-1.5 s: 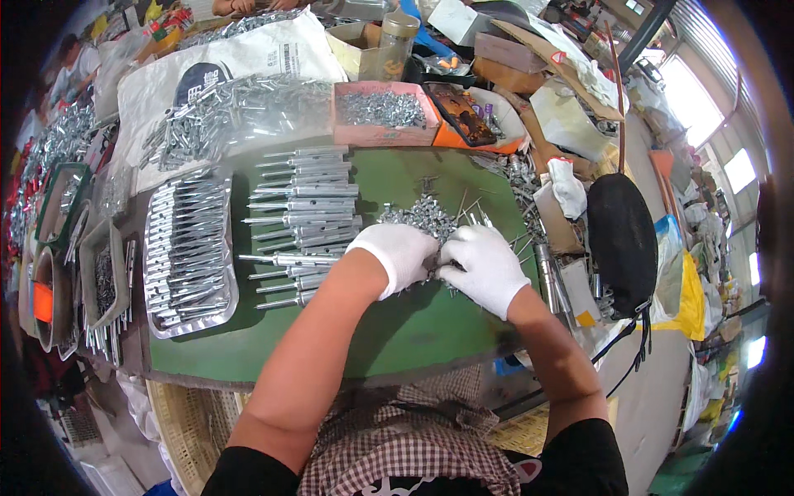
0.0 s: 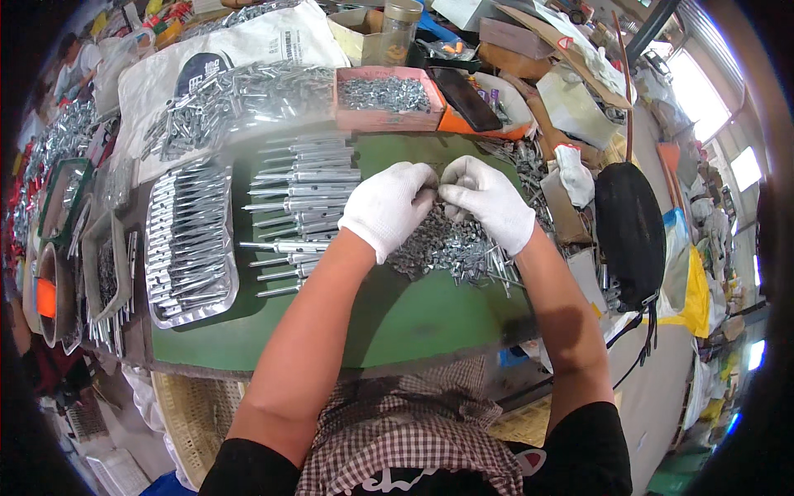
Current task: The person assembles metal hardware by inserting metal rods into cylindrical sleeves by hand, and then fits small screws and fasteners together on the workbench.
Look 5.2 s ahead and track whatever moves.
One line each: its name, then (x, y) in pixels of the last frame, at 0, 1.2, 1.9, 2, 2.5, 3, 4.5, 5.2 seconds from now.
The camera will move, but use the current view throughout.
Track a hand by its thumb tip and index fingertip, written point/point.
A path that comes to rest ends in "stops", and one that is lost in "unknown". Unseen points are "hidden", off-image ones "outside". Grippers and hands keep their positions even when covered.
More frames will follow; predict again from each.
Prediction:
left hand: (428, 193)/(427, 184) (428, 254)/(429, 240) (449, 209)/(449, 196) (449, 208)/(449, 196) (440, 211)/(437, 200) (415, 208)/(405, 200) (422, 307)/(413, 297) (405, 292)/(398, 287)
right hand: (444, 188)/(445, 184) (474, 222)/(472, 214) (471, 200)/(459, 199) (468, 205)/(460, 201) (464, 232)/(465, 222) (463, 235)/(465, 230) (441, 302)/(440, 294) (435, 265)/(437, 259)

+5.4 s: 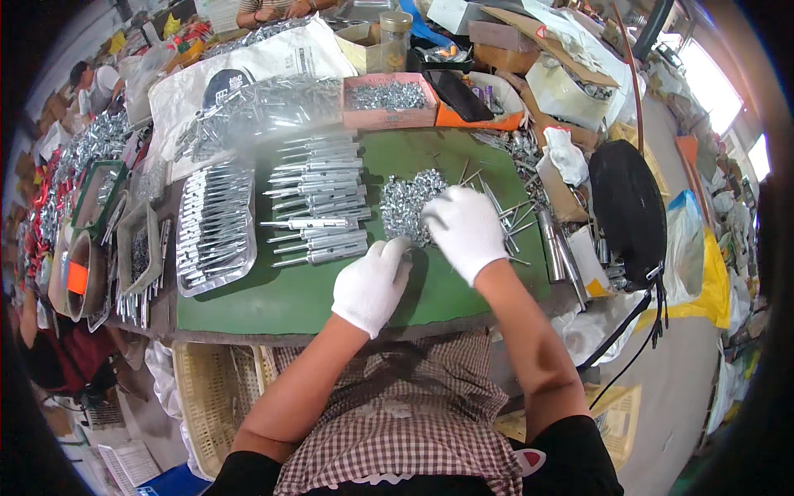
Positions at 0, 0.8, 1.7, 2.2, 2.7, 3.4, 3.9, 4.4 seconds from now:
metal sleeve with rod: (318, 223) (318, 223) (318, 223) (318, 223) (323, 212) (389, 306) (386, 309) (376, 306)
small metal hand tool: hidden hidden hidden hidden hidden (449, 295) (452, 285) (451, 255)
left hand: (404, 266)/(401, 250) (398, 261)/(397, 247) (396, 284)/(392, 276) (323, 238)/(323, 212) (318, 227)/(323, 202) (387, 322)/(393, 298) (390, 316)/(404, 297) (391, 310)/(397, 296)
right hand: (431, 219)/(433, 218) (437, 234)/(436, 225) (421, 252)/(422, 247) (448, 253)/(450, 246) (432, 96)/(432, 92) (437, 298)/(420, 298) (440, 287)/(437, 285) (443, 258)/(446, 249)

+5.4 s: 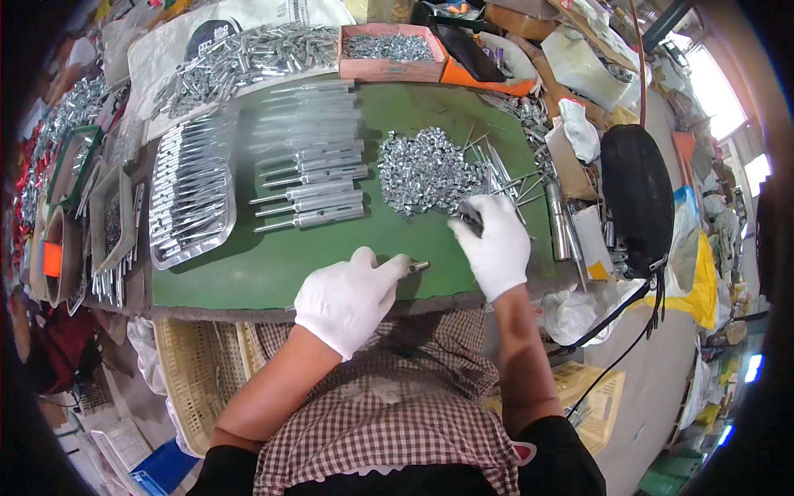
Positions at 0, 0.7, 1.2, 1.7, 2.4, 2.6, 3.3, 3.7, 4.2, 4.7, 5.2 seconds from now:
metal sleeve with rod: (375, 277) (376, 278) (377, 284) (365, 286) (367, 286) (364, 286) (369, 283) (198, 389) hidden hidden hidden
metal sleeve with rod: (319, 218) (319, 218) (319, 218) (319, 218) (319, 218) (319, 218) (319, 218) (319, 218) (322, 217) (379, 266) (368, 279)
small metal hand tool: (470, 221) (477, 218) (464, 237) (433, 274) (459, 245) (469, 239) (462, 245) (465, 253) (471, 262) (449, 252) (439, 262)
left hand: (389, 282)/(397, 266) (389, 282)/(400, 266) (393, 289)/(399, 274) (392, 288)/(397, 270) (386, 294)/(407, 266) (385, 294)/(406, 265) (403, 278)/(400, 264) (240, 352)/(230, 325) (332, 224)/(331, 206) (386, 278)/(394, 254) (375, 284)/(394, 261)
right hand: (463, 221)/(473, 210) (470, 219)/(472, 208) (453, 241)/(460, 234) (427, 278)/(429, 266) (449, 246)/(443, 252) (497, 214)/(467, 249) (487, 217)/(452, 253) (482, 220)/(460, 208) (464, 251)/(444, 242) (437, 252)/(416, 246) (420, 263)/(421, 267)

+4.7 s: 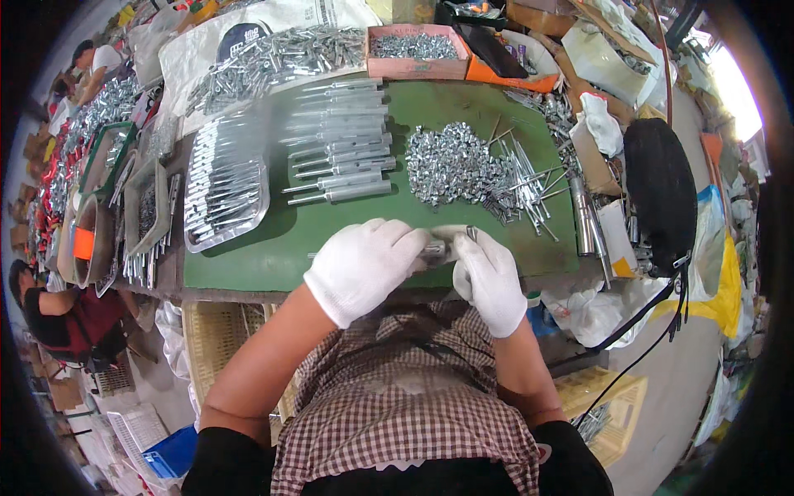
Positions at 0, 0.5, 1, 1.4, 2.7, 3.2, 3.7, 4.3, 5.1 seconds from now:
metal sleeve with rod: (403, 252) (393, 264) (391, 266) (383, 266) (387, 271) (385, 274) (388, 272) (389, 268) hidden
metal sleeve with rod: (349, 192) (349, 192) (349, 192) (349, 192) (349, 192) (349, 192) (349, 192) (349, 192) (352, 210)
small metal hand tool: (471, 241) (462, 251) (471, 209) (443, 254) (452, 263) (446, 263) (483, 222) (482, 231) (484, 248)
left hand: (410, 265)/(418, 242) (400, 271)/(418, 248) (406, 269)/(415, 253) (410, 271)/(412, 252) (414, 275)/(420, 256) (411, 278)/(417, 258) (405, 279)/(423, 254) (420, 267)/(421, 247) (365, 212)/(361, 190)
right hand: (460, 241)/(441, 235) (443, 251)/(445, 256) (466, 215)/(471, 206) (431, 262)/(436, 249) (445, 267)/(444, 256) (442, 265)/(450, 257) (503, 195)/(472, 229) (503, 207)/(473, 246) (476, 235)/(454, 230)

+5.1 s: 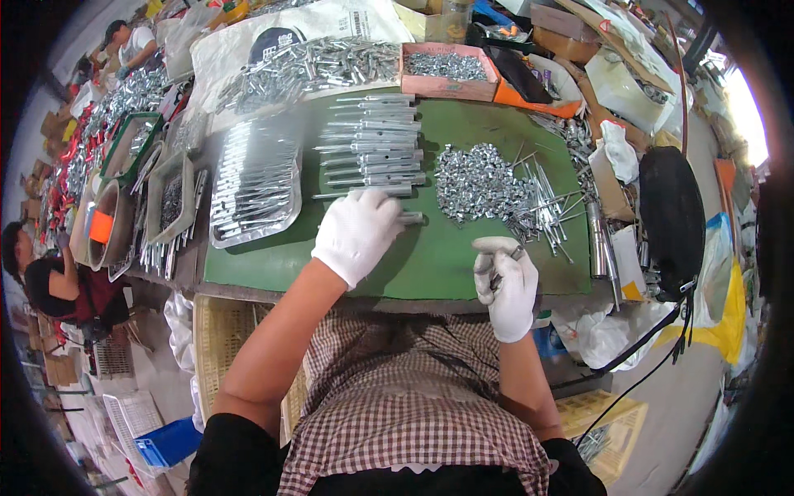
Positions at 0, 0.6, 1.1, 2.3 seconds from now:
metal sleeve with rod: (382, 219) (411, 268) (414, 273) (417, 285)
small metal hand tool: (506, 265) (482, 258) (482, 263) (515, 220)
left hand: (394, 222)/(393, 201) (418, 281)/(429, 253) (423, 279)/(439, 263) (432, 289)/(442, 273)
right hand: (500, 253)/(480, 246) (471, 258)/(453, 256) (467, 267)/(464, 262) (501, 220)/(510, 212)

